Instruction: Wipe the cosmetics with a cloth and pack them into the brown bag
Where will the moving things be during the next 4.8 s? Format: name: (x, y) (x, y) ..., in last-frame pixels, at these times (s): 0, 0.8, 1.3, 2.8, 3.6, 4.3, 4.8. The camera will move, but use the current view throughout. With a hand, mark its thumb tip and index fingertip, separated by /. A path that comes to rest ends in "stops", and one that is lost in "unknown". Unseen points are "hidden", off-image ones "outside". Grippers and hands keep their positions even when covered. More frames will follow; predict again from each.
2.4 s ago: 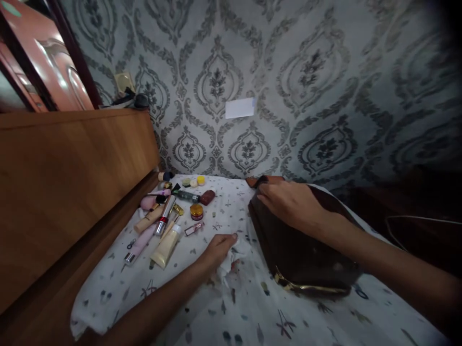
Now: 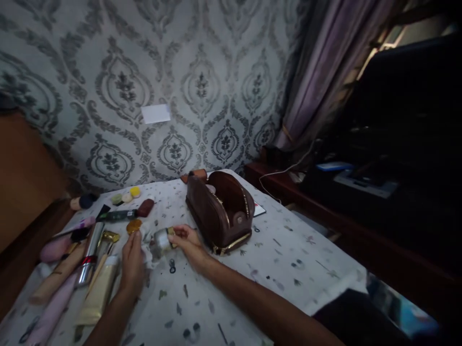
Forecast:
white wiping cloth: (147, 254) (155, 262) hidden (150, 240) (159, 242) (156, 246) (166, 242)
frosted jar with gold lid: (163, 240) (163, 248) (160, 244) (164, 242) (170, 239) (169, 236) (177, 232)
left hand: (141, 229)/(146, 233) (159, 233)/(160, 241) unknown
right hand: (166, 236)/(171, 229) (165, 251)/(166, 236) (166, 243)/(165, 236) (165, 254)/(165, 234) (168, 250)/(170, 228) (170, 243)/(171, 221) (179, 230)/(179, 226)

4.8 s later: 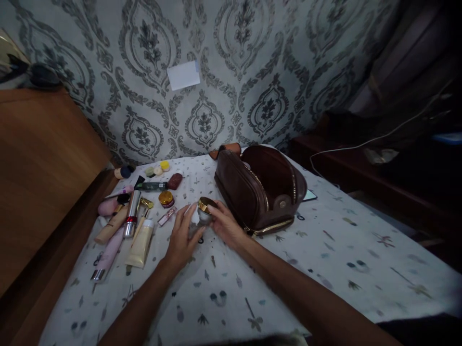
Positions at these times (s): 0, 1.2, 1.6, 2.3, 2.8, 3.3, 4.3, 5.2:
white wiping cloth: (195, 217) (200, 218) (190, 219) (188, 218) (183, 217) (181, 219) (184, 213) (186, 211)
frosted jar with gold lid: (206, 209) (210, 208) (205, 214) (202, 215) (195, 226) (194, 228) (199, 220) (201, 215)
left hand: (201, 226)/(196, 203) (196, 227)/(204, 213) (189, 220)/(196, 207) (188, 221)/(191, 209) (183, 215)/(191, 209) (185, 212)/(187, 211) (188, 214)/(190, 209) (193, 217)/(193, 203)
right hand: (208, 207)/(208, 203) (216, 200)/(210, 201) (212, 203)/(204, 204) (204, 212)/(201, 207) (196, 230)/(195, 200) (193, 242)/(194, 200) (198, 229)/(197, 213) (199, 226)/(200, 208)

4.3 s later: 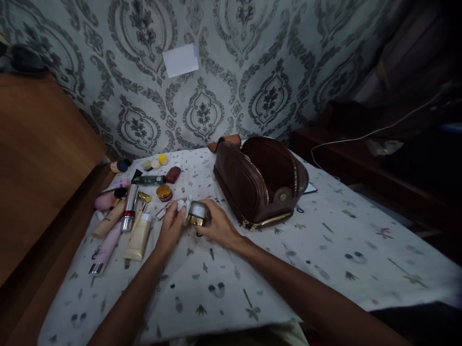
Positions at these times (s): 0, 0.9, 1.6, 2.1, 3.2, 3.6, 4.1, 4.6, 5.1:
white wiping cloth: (182, 207) (185, 205) (184, 210) (185, 207) (186, 209) (178, 206) (184, 207) (191, 208) (193, 208)
frosted jar with gold lid: (198, 213) (199, 208) (199, 212) (199, 211) (198, 212) (192, 209) (194, 215) (201, 215) (201, 201)
left hand: (186, 207)/(188, 203) (191, 210)/(191, 197) (199, 219)/(190, 197) (192, 211)/(193, 197) (201, 218)/(193, 196) (187, 210)/(183, 192) (186, 209)/(193, 200) (196, 222)/(201, 207) (194, 223)/(204, 213)
right hand: (197, 223)/(195, 206) (197, 219)/(199, 201) (198, 222)/(198, 197) (195, 222)/(199, 201) (198, 222)/(197, 205) (202, 204)/(194, 200) (198, 207)/(193, 202) (200, 203)/(199, 206) (210, 195)/(198, 200)

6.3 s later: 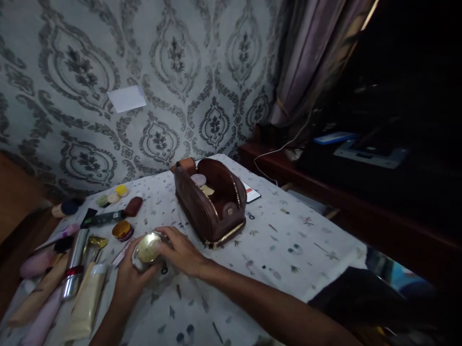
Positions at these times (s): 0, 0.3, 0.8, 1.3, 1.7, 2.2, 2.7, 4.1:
white wiping cloth: (138, 261) (138, 262) (150, 257) (157, 262) stops
frosted jar with gold lid: (149, 249) (150, 251) (206, 163) (210, 192) (215, 197) (214, 200) (215, 200) hidden
left hand: (158, 257)/(147, 239) (156, 261)/(144, 241) (162, 251)/(159, 244) (165, 257)/(165, 249) (167, 261)/(167, 251) (169, 261)/(169, 252) (168, 261)/(168, 252) (165, 261)/(169, 252)
right hand: (150, 243)/(151, 232) (149, 274)/(150, 241) (203, 170)/(206, 149) (215, 200)/(208, 187) (221, 200)/(215, 196) (223, 203)/(215, 199) (222, 203)/(214, 194) unknown

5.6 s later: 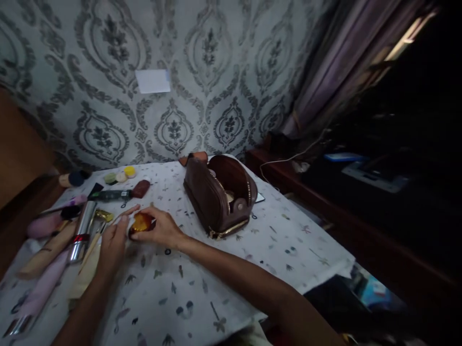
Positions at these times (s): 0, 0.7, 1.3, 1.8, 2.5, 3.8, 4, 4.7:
white wiping cloth: (130, 225) (144, 234) (142, 240) (149, 225) (138, 226) (244, 228) (243, 239) (243, 249)
red jar with amber-gold lid: (142, 224) (156, 223) (150, 225) (163, 220) (152, 227) (238, 165) (240, 172) (237, 197)
left hand: (129, 215)/(139, 210) (144, 217)/(156, 216) (142, 214)/(152, 218) (159, 226)/(155, 211) (145, 218)/(152, 214) (253, 228)/(245, 204) (248, 238)/(249, 216) (240, 252)/(245, 220)
right hand: (130, 237)/(135, 215) (146, 237)/(153, 214) (146, 240)/(148, 215) (154, 229)/(160, 209) (151, 236)/(151, 217) (236, 170)/(238, 159) (236, 180)/(238, 166) (241, 202)/(233, 194)

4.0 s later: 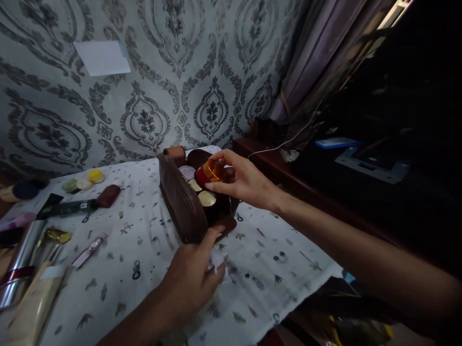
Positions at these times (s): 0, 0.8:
white wiping cloth: (217, 259) (220, 269)
red jar with amber-gold lid: (209, 174) (212, 203)
left hand: (224, 258)/(227, 226) (217, 272)/(223, 230)
right hand: (205, 185)/(209, 166) (218, 209)/(209, 198)

